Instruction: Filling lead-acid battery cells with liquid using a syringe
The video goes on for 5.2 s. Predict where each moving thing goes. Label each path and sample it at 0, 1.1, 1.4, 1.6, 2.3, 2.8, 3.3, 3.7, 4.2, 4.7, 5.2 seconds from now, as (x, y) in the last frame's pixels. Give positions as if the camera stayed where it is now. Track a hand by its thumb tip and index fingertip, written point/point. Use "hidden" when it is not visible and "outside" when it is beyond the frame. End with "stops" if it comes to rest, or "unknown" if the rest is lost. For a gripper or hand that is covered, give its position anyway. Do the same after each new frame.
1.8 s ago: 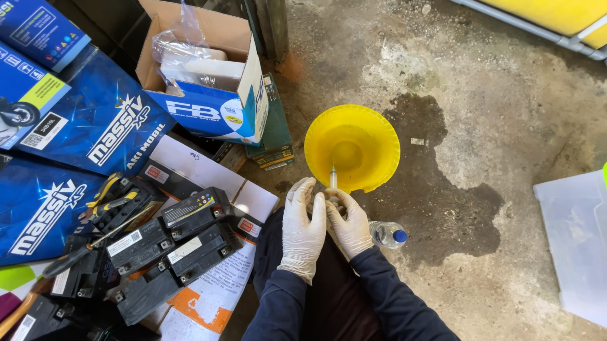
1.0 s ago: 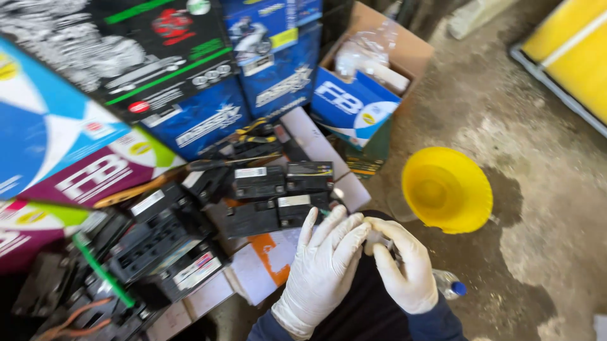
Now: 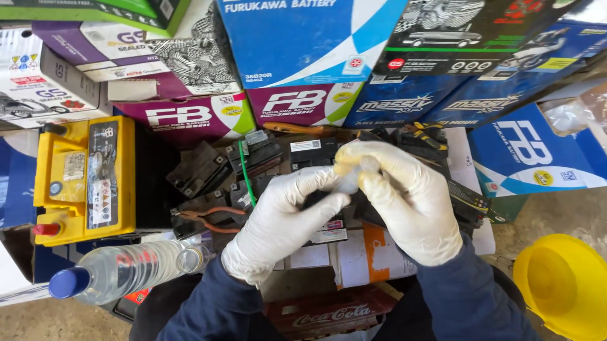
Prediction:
clear plastic syringe: (349, 182) (324, 150) (320, 152) (318, 153) stops
left hand: (347, 198)/(353, 179) (323, 165)/(335, 147) (320, 166)/(332, 152) (322, 166)/(332, 152) (319, 169)/(328, 157) (317, 168)/(327, 152) (315, 166)/(326, 156) (315, 169)/(324, 161) (316, 169)/(323, 165) (318, 170)/(326, 151) (318, 170)/(321, 168)
right hand: (366, 171)/(347, 152) (331, 137)/(319, 125) (329, 136)/(316, 129) (325, 144)/(317, 134) (320, 142)/(306, 137) (317, 139)/(310, 130) (315, 134)/(310, 127) (316, 134)/(312, 124) (315, 132)/(312, 122) stops

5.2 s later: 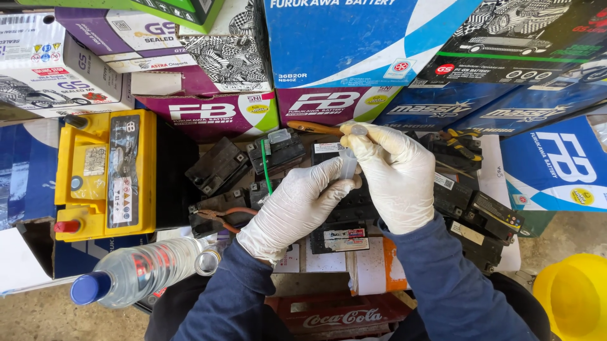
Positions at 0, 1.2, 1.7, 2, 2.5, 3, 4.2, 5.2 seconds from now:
clear plastic syringe: (348, 163) (352, 168) (351, 167) (352, 166) (355, 164) (359, 165) (361, 163) (346, 158)
left hand: (350, 184)/(352, 181) (353, 187)/(361, 179) (353, 187)/(361, 179) (355, 188)/(360, 178) (356, 189)/(363, 162) (358, 191)/(364, 177) (358, 191)/(364, 179) (357, 191)/(367, 163)
right hand: (353, 138)/(349, 126) (360, 146)/(352, 141) (357, 145)/(351, 139) (360, 145)/(357, 136) (365, 138)/(362, 129) (371, 134)/(369, 125) (380, 107)/(371, 96) (421, 186)/(437, 131)

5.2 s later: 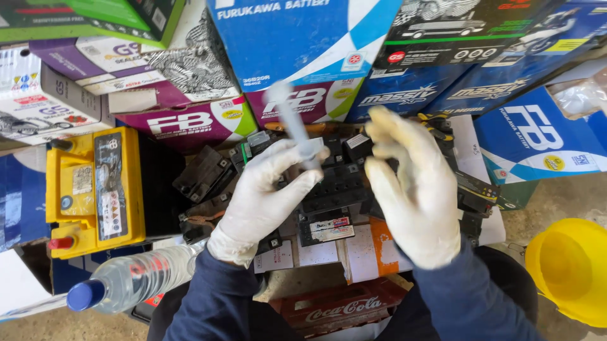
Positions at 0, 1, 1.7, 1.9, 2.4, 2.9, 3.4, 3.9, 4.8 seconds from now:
clear plastic syringe: (305, 147) outside (590, 307) (588, 305) (595, 306) (589, 299) (587, 298) (585, 297) (593, 289)
left hand: (320, 175)/(325, 149) (577, 314)/outside (563, 299)/(595, 298) (567, 301)/(599, 301) (600, 316)/(602, 303) (599, 320)/(589, 287) (605, 324)/(585, 295) (596, 321)/(582, 300) (567, 295)/(590, 289)
right hand: (374, 163)/(378, 112) outside (573, 318)/(586, 296) (572, 313)/(580, 293) (564, 307)/(576, 292) (569, 306)/(583, 290) (575, 307)/(580, 292) (573, 305)/(575, 292) (567, 299)/(579, 287)

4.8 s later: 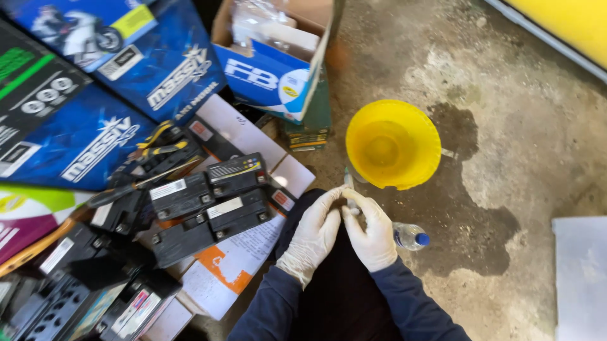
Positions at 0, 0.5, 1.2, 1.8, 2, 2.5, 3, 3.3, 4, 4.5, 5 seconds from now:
clear plastic syringe: (349, 187) (221, 281) outside outside outside outside outside outside outside outside outside
left hand: (332, 210)/(346, 190) (221, 290)/(216, 278) outside outside outside outside outside outside outside outside outside
right hand: (343, 208)/(344, 191) (226, 289)/(212, 264) outside outside outside outside outside outside outside outside outside

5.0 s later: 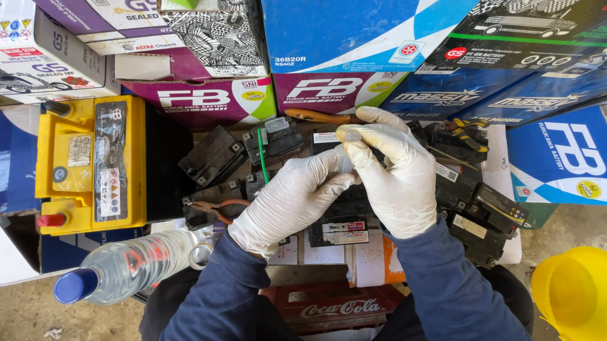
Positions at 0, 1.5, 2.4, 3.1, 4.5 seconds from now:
clear plastic syringe: (345, 159) (352, 157) (357, 152) (358, 153) outside
left hand: (352, 179)/(363, 160) (355, 182)/(360, 174) (357, 182)/(364, 171) (355, 182)/(369, 166) outside
right hand: (351, 142)/(346, 129) (359, 124)/(356, 116) (374, 97)/(368, 83) (373, 95)/(362, 82) outside

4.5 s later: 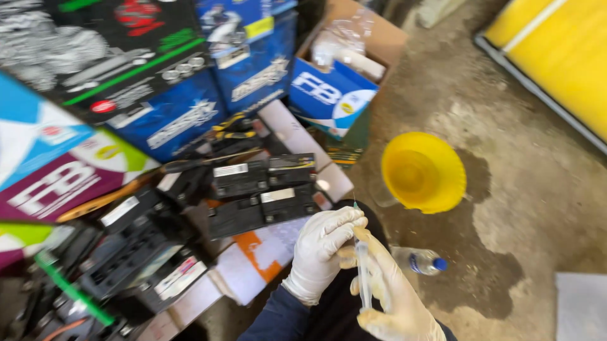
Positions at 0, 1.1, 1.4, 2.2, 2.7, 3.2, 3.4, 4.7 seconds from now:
clear plastic syringe: (362, 260) (413, 201) (416, 200) (382, 207) (223, 271) (54, 264) (36, 245) (40, 245)
left hand: (360, 233)/(359, 219) (387, 214)/(391, 206) (386, 216)/(390, 206) (366, 241)/(371, 217) (222, 283)/(201, 262) (77, 277)/(73, 264) (56, 260)/(55, 233) (39, 259)/(52, 241)
right hand: (364, 317)/(357, 229) (399, 215)/(407, 196) (405, 212)/(408, 197) (383, 224)/(374, 212) (231, 280)/(217, 246) (38, 251)/(30, 238) (18, 231)/(1, 218) (42, 228)/(26, 222)

